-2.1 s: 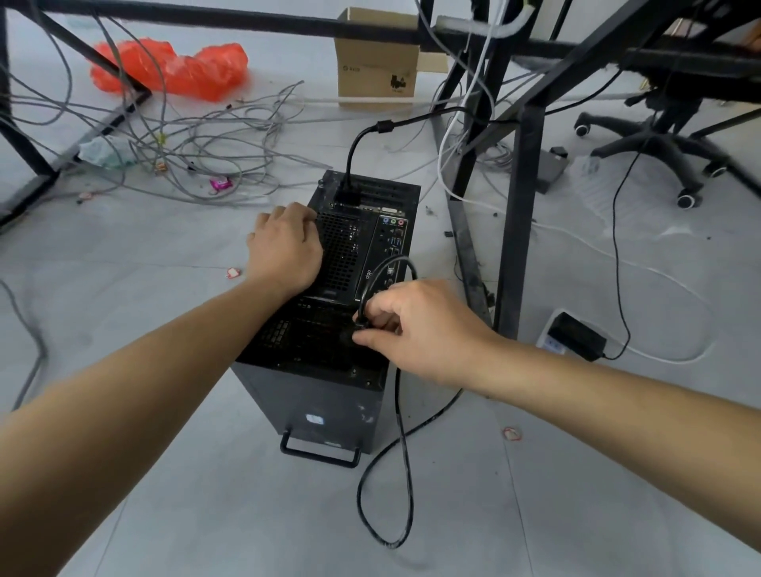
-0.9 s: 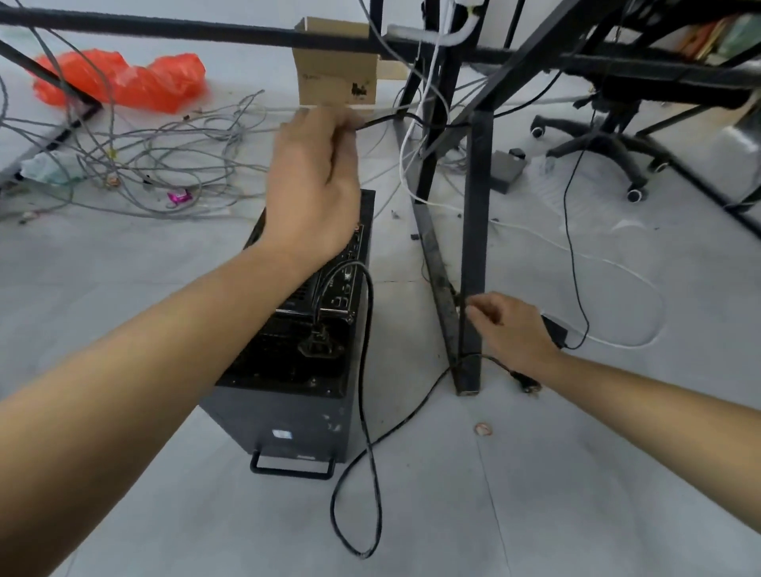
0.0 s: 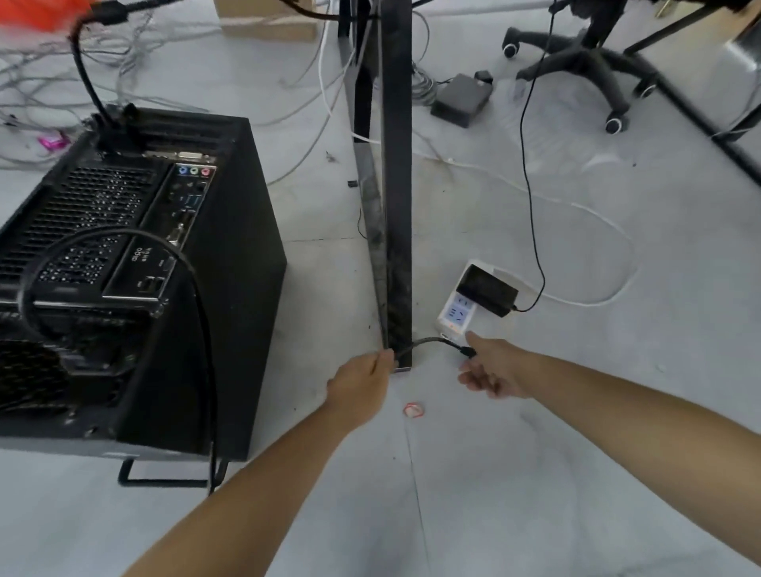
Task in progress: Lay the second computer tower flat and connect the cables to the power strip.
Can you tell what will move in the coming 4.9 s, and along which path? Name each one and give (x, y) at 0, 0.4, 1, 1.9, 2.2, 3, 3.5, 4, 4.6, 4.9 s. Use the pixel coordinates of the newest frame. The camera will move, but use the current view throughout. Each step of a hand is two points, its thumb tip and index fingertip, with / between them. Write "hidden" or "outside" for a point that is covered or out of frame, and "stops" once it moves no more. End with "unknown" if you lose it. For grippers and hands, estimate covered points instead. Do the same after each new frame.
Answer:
black power cord: (434, 340) (459, 417) (463, 417) (454, 408) (457, 403) (457, 404) (455, 406) (457, 407) (457, 424) (451, 429)
white power strip: (463, 305) (463, 305) (463, 305) (463, 305) (463, 305) (463, 305) (463, 305) (463, 305) (456, 294) (454, 291)
left hand: (386, 350)/(391, 377) (449, 421)/(447, 427) (413, 368)/(408, 326) (395, 376)/(402, 327) (392, 378)/(402, 326) (394, 376)/(402, 326) (396, 376)/(401, 328) (394, 376)/(402, 326) (387, 384)/(395, 340) (386, 383)/(393, 345)
right hand: (468, 335)/(464, 369) (474, 348)/(469, 353) (476, 315)/(494, 328) (483, 308)/(478, 303) (482, 307)/(478, 299) (473, 304)/(475, 300) (464, 303)/(472, 304) (465, 307)/(475, 300) (480, 318)/(474, 309) (462, 309)/(468, 339)

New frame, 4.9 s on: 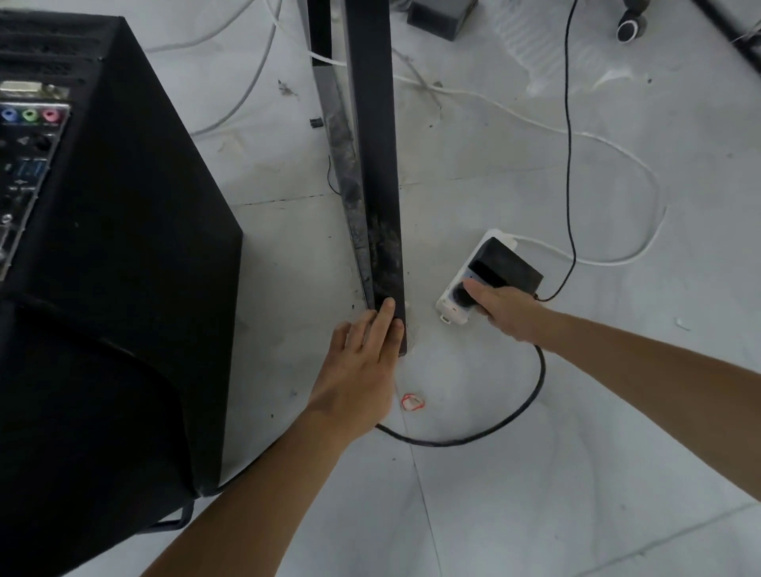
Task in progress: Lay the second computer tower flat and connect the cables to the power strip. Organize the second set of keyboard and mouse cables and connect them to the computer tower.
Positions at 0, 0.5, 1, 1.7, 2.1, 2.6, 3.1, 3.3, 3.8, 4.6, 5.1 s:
black power cord: (464, 441) (479, 441) (477, 429) (465, 417) (466, 423) (428, 453) stops
black power adapter: (505, 267) (506, 264) (497, 261) (493, 250) (491, 253) (491, 261) stops
left hand: (378, 376)/(383, 329) (385, 365)/(387, 325) (372, 388)/(382, 332) (379, 384)/(389, 325) (383, 373)/(397, 313) (414, 301)/(400, 293) (416, 336)/(396, 276) (476, 415)/(405, 342) unknown
right hand: (464, 280)/(471, 314) (465, 289)/(493, 307) (480, 301)/(443, 289) (497, 307)/(484, 296) (487, 301)/(465, 282) (495, 341)/(500, 301) (524, 382)/(552, 335) (638, 461)/(645, 387) unknown

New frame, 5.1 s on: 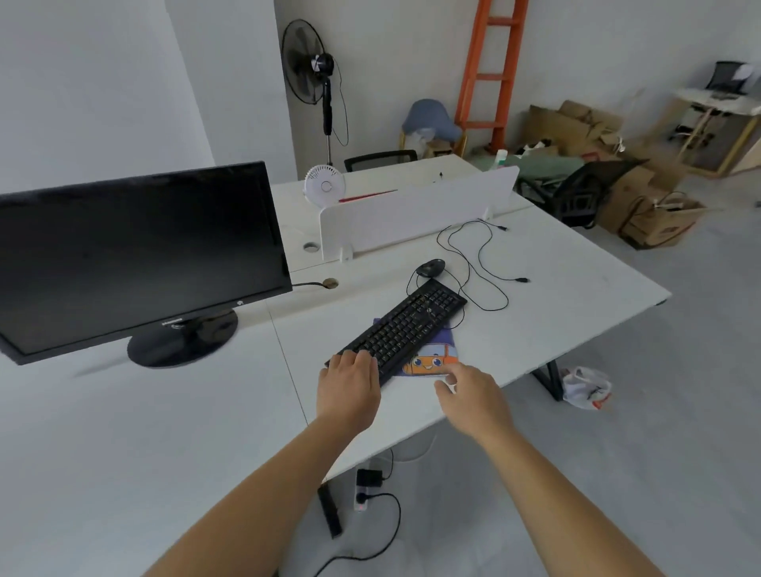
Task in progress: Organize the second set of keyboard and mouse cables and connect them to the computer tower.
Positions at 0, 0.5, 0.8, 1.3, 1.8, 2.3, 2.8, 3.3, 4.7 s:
black wired keyboard: (398, 333) (398, 333) (398, 333) (394, 335) (388, 344) (318, 367) (216, 445) (183, 458) (210, 435)
left hand: (369, 362)/(366, 374) (415, 357)/(385, 318) (432, 339)/(396, 295) (437, 340)/(399, 300) (425, 353)/(400, 298) (356, 372)/(335, 310) (245, 453)/(239, 379) (211, 471)/(207, 394) (435, 295)/(429, 307)
right hand: (440, 379)/(440, 367) (449, 343)/(449, 342) (453, 324)/(452, 318) (466, 281)/(466, 288) (477, 287)/(508, 283) (400, 311)/(400, 325) (315, 381)/(321, 378) (283, 397)/(292, 395) (475, 303)/(472, 307)

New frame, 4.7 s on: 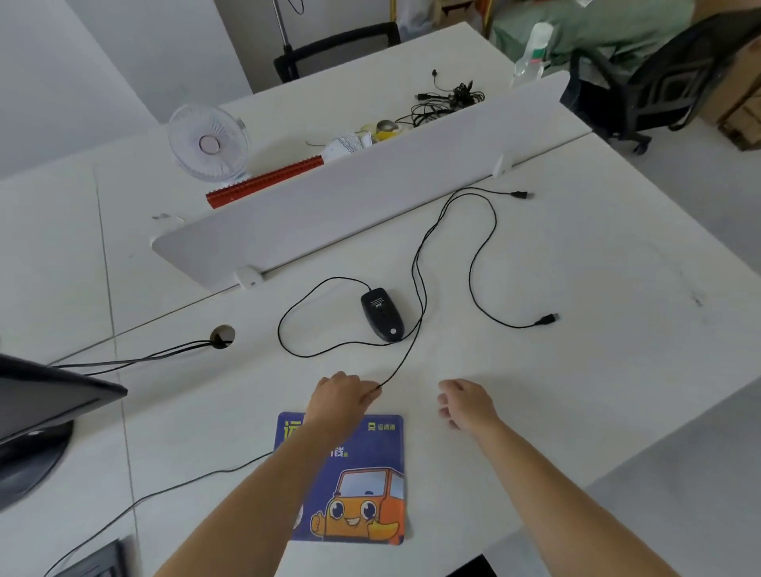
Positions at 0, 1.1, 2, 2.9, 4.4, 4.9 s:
black wired keyboard: (89, 565) (89, 565) (89, 565) (89, 565) (89, 565) outside
left hand: (374, 381)/(365, 396) (166, 498)/(162, 521) (187, 478)/(191, 447) (170, 493)/(193, 443) (139, 535)/(77, 500) (127, 573)/(97, 497)
right hand: (446, 387)/(440, 398) (336, 314)/(304, 313) (210, 331)/(194, 346) (214, 328)/(239, 314) (207, 454)/(213, 452) (213, 484)/(225, 433)

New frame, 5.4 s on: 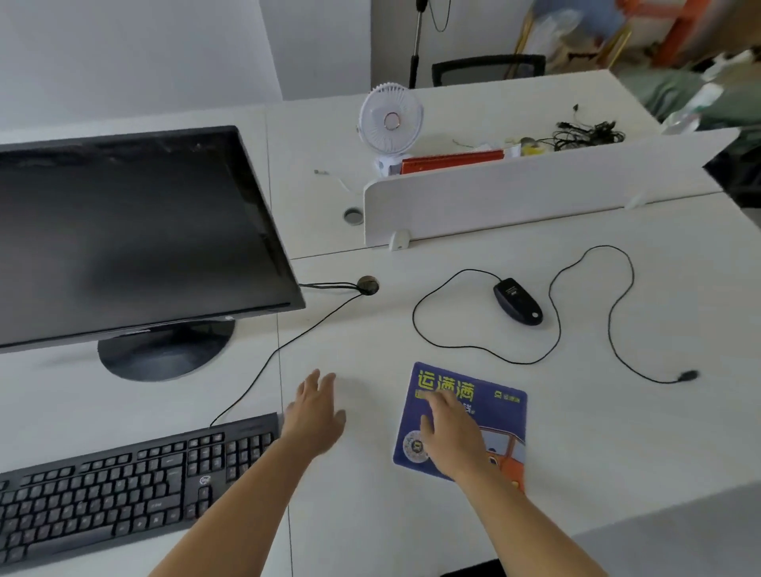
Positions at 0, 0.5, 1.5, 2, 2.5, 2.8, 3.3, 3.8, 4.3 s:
black wired mouse: (518, 301) (518, 301) (523, 301) (549, 301) (487, 355) (435, 381) (438, 358) (439, 350) (427, 355)
left hand: (341, 406)/(328, 368) (480, 371)/(475, 342) (492, 389)/(496, 376) (470, 307)/(475, 318) (317, 350)/(338, 358) (281, 356)/(303, 362) (303, 369)/(318, 363) (309, 347)/(322, 343) (316, 355)/(298, 342)
right hand: (423, 407)/(422, 385) (530, 432)/(536, 409) (629, 374)/(632, 380) (618, 341)/(616, 345) (524, 313)/(509, 308) (479, 316)/(467, 306) (394, 277)/(390, 279) (412, 286)/(410, 277) (426, 373)/(437, 344)

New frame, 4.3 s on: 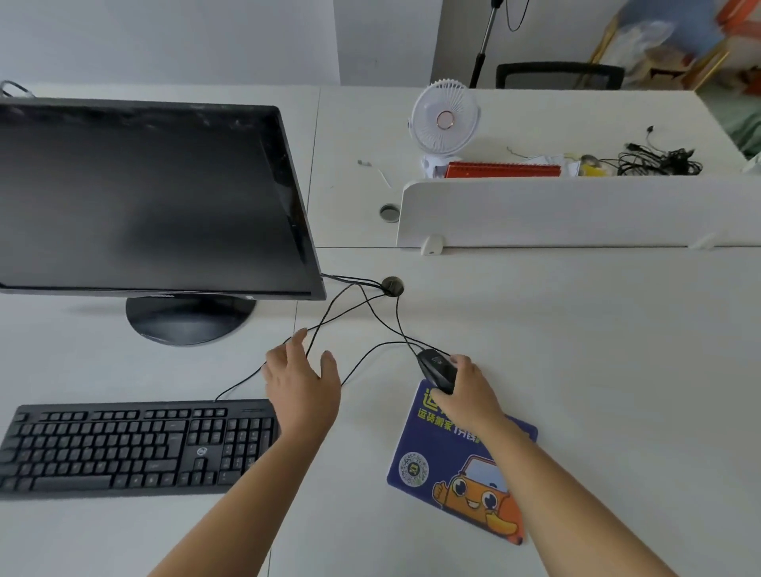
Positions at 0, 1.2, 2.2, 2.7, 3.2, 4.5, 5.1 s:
black wired mouse: (438, 370) (386, 422) (351, 466) (330, 460) (334, 438) (324, 465) (319, 484)
blue cartoon mouse pad: (463, 460) (462, 457) (349, 484) (343, 477) (344, 459) (346, 451) (346, 451)
left hand: (323, 353)/(307, 336) (374, 404)/(371, 414) (314, 476)/(295, 383) (230, 494)/(253, 394) (297, 485)/(299, 412) (332, 378)/(306, 372) (327, 376)/(328, 380)
right hand: (432, 389)/(449, 360) (501, 430)/(559, 441) (369, 469)/(386, 416) (333, 541)/(327, 451) (321, 476)/(367, 418) (424, 349)/(408, 349) (428, 319)/(414, 320)

